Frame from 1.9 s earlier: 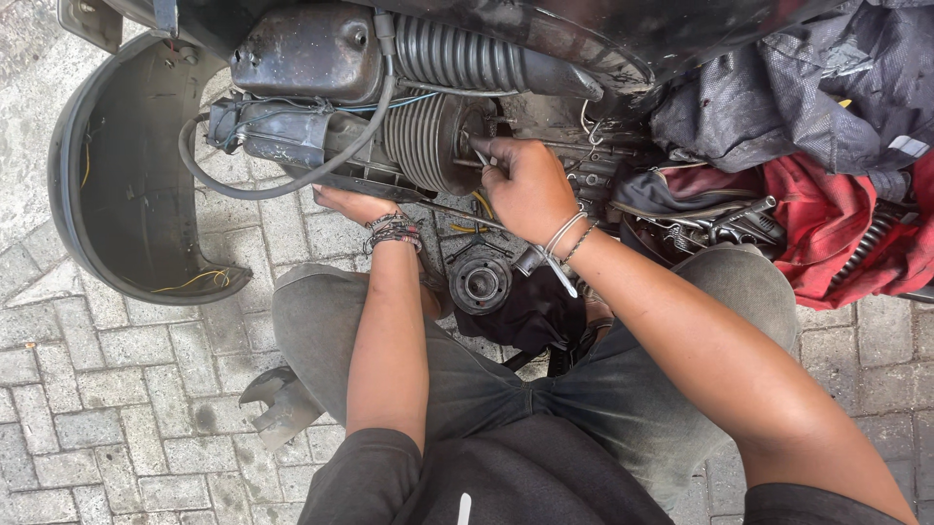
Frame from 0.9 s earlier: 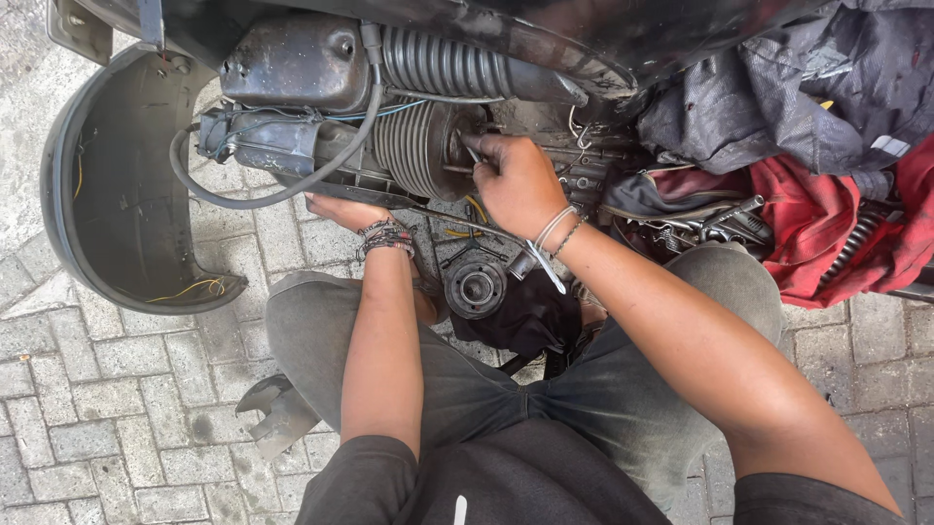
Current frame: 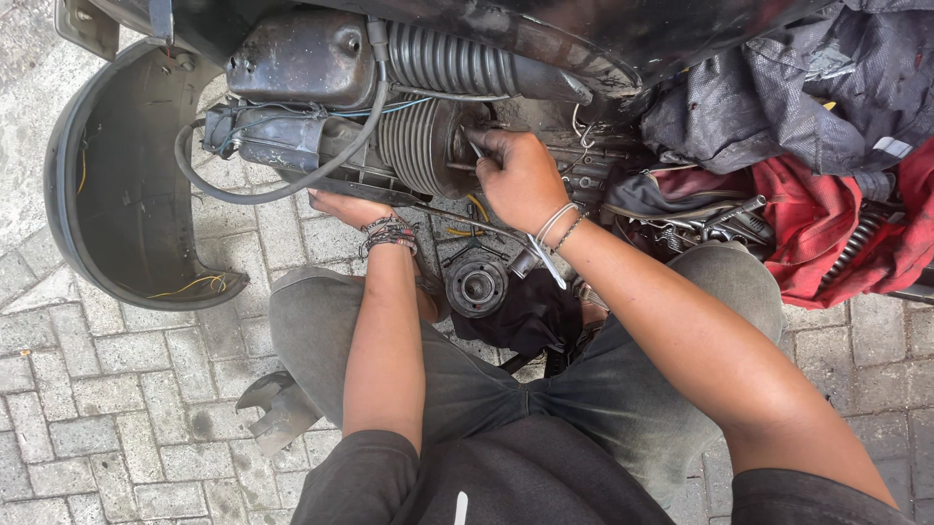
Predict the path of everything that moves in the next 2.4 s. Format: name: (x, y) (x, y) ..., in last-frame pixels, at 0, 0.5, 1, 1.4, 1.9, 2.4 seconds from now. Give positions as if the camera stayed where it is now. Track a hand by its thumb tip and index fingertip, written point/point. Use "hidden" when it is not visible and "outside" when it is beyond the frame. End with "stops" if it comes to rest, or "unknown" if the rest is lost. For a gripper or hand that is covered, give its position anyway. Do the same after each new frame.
thin metal scraper blade: (476, 149) (473, 148) (487, 164) (471, 176) (482, 167) (480, 161)
left hand: (315, 193)/(309, 198) (314, 192)/(308, 200) (307, 191)/(306, 182) (306, 190)/(306, 178) (296, 193)/(298, 185) (300, 197)/(300, 191)
right hand: (484, 156)/(467, 135) (481, 155)/(466, 134) (493, 187)/(490, 154) (478, 206)/(472, 173) (485, 196)/(477, 164) (487, 187)/(477, 154)

